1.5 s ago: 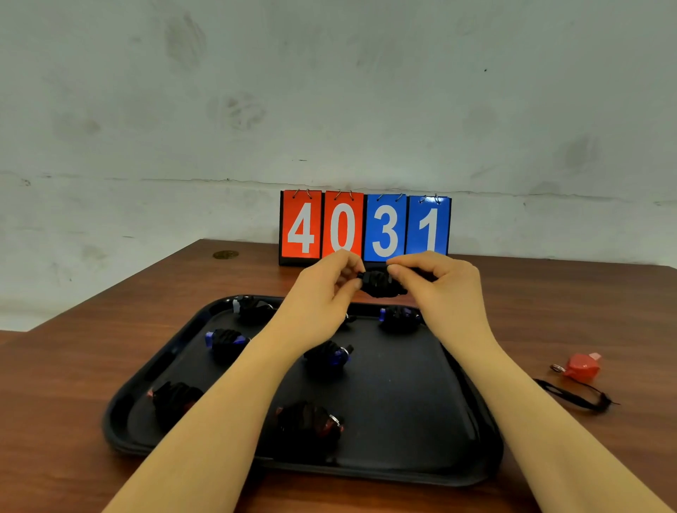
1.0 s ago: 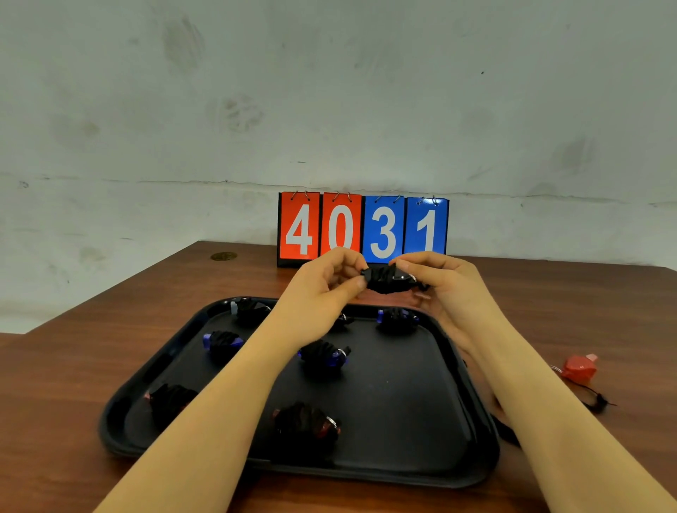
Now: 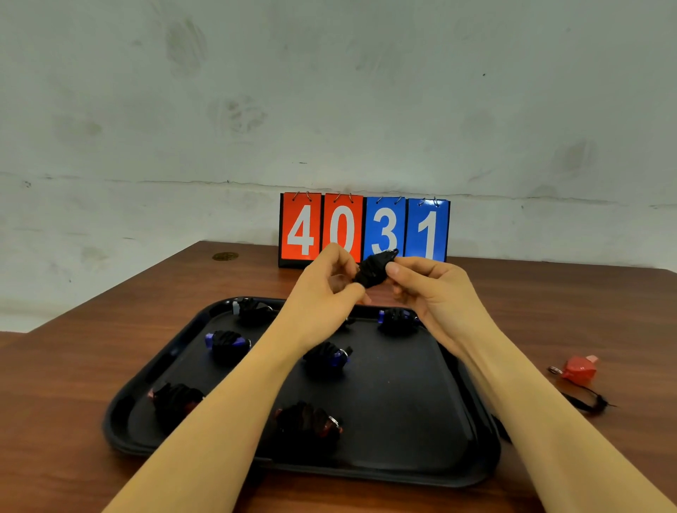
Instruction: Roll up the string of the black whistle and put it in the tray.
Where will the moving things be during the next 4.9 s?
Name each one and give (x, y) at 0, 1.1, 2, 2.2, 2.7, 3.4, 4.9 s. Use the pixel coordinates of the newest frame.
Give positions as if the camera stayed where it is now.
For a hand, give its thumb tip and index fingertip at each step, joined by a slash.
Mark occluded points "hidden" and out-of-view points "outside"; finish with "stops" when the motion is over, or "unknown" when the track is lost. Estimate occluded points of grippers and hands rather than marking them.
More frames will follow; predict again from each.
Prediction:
black whistle with black string: (374, 269) (368, 272) (362, 275) (362, 277) (356, 278) stops
left hand: (359, 286)/(358, 274) (378, 284)/(371, 258) (372, 283)/(374, 261) (373, 286)/(374, 265) (363, 277)/(368, 269) (372, 284)/(375, 281) (361, 272)/(355, 261)
right hand: (388, 268)/(381, 267) (386, 268)/(384, 264) (384, 274)/(376, 263) (386, 274)/(381, 271) (377, 281)/(368, 275) (371, 296)/(372, 288) (367, 287)/(361, 270)

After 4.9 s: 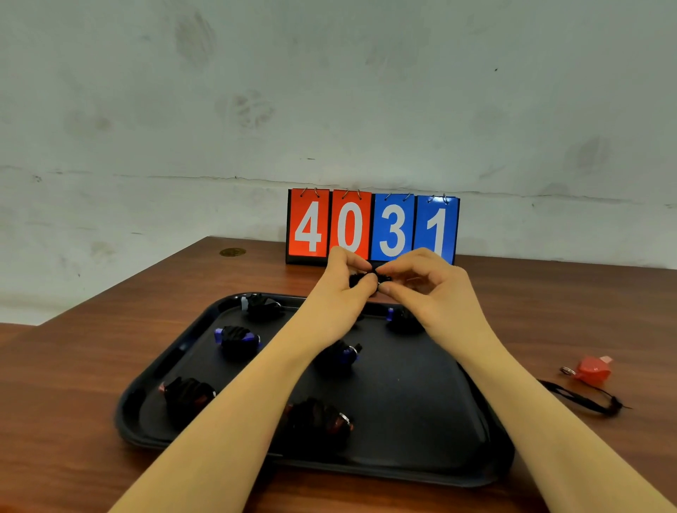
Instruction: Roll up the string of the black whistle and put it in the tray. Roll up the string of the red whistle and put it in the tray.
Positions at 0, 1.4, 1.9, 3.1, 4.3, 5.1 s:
black whistle with black string: (367, 279) (373, 267) (403, 324) hidden hidden hidden
red whistle with black string: (593, 369) (593, 369) (593, 369) (593, 369) (535, 378) (445, 340)
left hand: (373, 269)/(367, 258) (393, 274)/(384, 251) (403, 335)/(412, 308) (497, 365)/(495, 349) (528, 377)/(523, 371) (493, 350)/(479, 330)
right hand: (379, 284)/(374, 267) (403, 261)/(401, 259) (429, 325)/(429, 324) (536, 360)/(518, 357) (569, 322)/(549, 326) (586, 306)/(547, 297)

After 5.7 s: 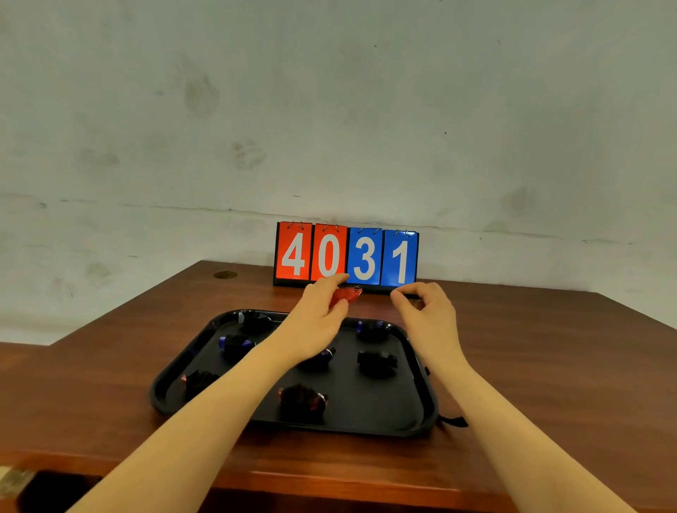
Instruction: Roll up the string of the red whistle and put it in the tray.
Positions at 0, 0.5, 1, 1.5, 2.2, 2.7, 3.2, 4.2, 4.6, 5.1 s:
red whistle with black string: (345, 295) (349, 285) (338, 288) (344, 292) (341, 269) (353, 290) (351, 309) (364, 290) (350, 283) (344, 290)
left hand: (348, 294)/(350, 268) (345, 269)/(346, 269) (326, 288)/(332, 271) (328, 294)/(332, 286) (330, 282)/(335, 279) (339, 294)/(336, 288) (340, 302)/(345, 294) (344, 296)/(345, 286) (332, 287)/(332, 280) (334, 287)/(335, 282)
right hand: (395, 289)/(394, 289) (381, 280)/(368, 281) (374, 288)/(371, 292) (379, 284)/(379, 287) (359, 295)/(350, 275) (339, 312)/(332, 306) (348, 296)/(346, 294) (352, 294)/(350, 292) (342, 304)/(339, 306) (352, 293)/(347, 291)

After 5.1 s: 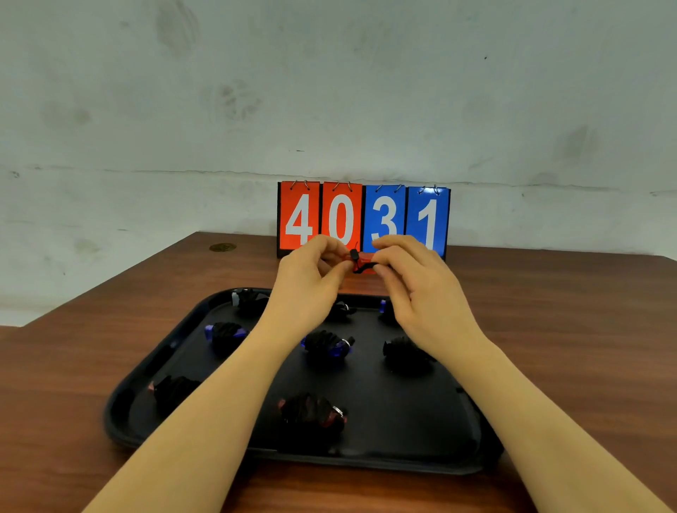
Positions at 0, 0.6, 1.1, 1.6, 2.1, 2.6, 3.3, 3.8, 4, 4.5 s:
red whistle with black string: (365, 261) (392, 286) (389, 259) (362, 255) (369, 271) (391, 290) (375, 254) (362, 269) (361, 270) (380, 286)
left hand: (351, 258)/(353, 251) (368, 277)/(376, 269) (364, 261)/(368, 251) (338, 249)/(338, 243) (351, 263)/(355, 255) (366, 281)/(373, 274) (351, 255)/(353, 249) (340, 258)/(342, 252) (344, 261)/(348, 254) (359, 275)/(365, 268)
right hand: (378, 266)/(370, 264) (389, 258)/(387, 255) (382, 266)/(375, 270) (366, 279)/(356, 288) (382, 266)/(373, 261) (387, 267)/(385, 262) (368, 280)/(360, 299) (368, 280)/(364, 285) (376, 270)/(373, 271) (388, 266)/(380, 259)

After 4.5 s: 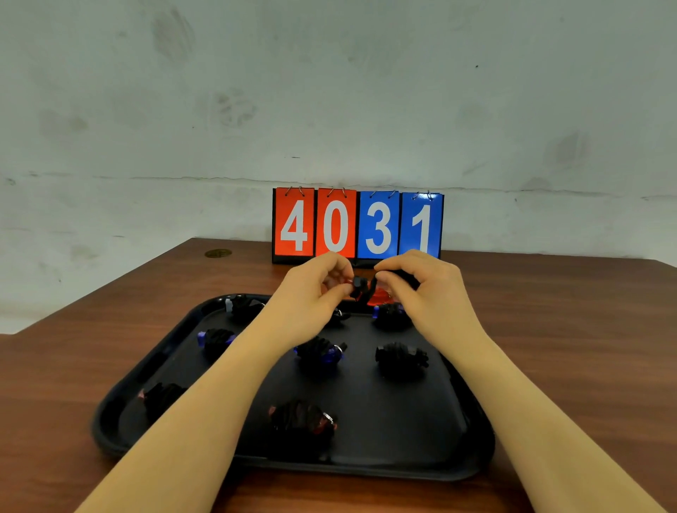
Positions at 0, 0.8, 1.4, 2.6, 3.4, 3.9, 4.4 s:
red whistle with black string: (371, 292) (366, 261) (350, 275) (376, 274) (361, 265) stops
left hand: (351, 281)/(356, 274) (342, 263)/(344, 254) (329, 264)/(329, 257) (351, 275)/(358, 264) (352, 279)/(358, 230) (366, 284)/(366, 239) (368, 284)/(367, 246)
right hand: (379, 272)/(372, 265) (366, 277)/(357, 277) (361, 284)/(355, 280) (387, 256)/(382, 254) (374, 270)/(374, 249) (373, 270)/(374, 267) (373, 266)/(376, 266)

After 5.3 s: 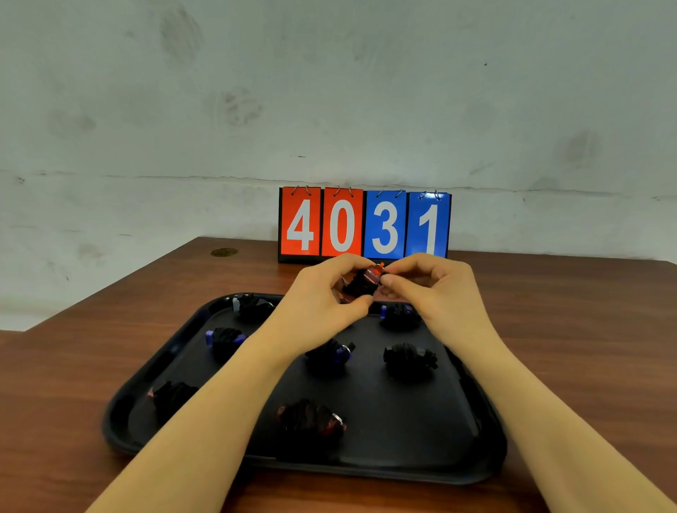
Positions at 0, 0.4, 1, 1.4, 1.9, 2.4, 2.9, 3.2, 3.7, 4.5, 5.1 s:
red whistle with black string: (366, 280) (367, 280) (363, 272) (369, 278) (370, 276) (378, 278) (374, 272) (368, 271) (370, 268) (406, 344) (436, 430)
left hand: (373, 295)/(382, 263) (370, 295)/(381, 272) (378, 274)/(382, 261) (384, 287)/(381, 276) (383, 285)/(376, 274) (386, 291)/(382, 276) (379, 282)/(375, 253) (379, 276)/(385, 250) (381, 275)/(387, 250) (411, 356)/(427, 317) (443, 454)/(444, 397)
right hand: (382, 279)/(381, 270) (379, 282)/(381, 278) (384, 275)/(377, 268) (382, 281)/(380, 277) (381, 280)/(379, 276) (384, 279)/(386, 274) (385, 270)/(393, 276) (385, 267)/(385, 276) (391, 267)/(386, 270) (431, 347)/(430, 356) (458, 432)/(444, 419)

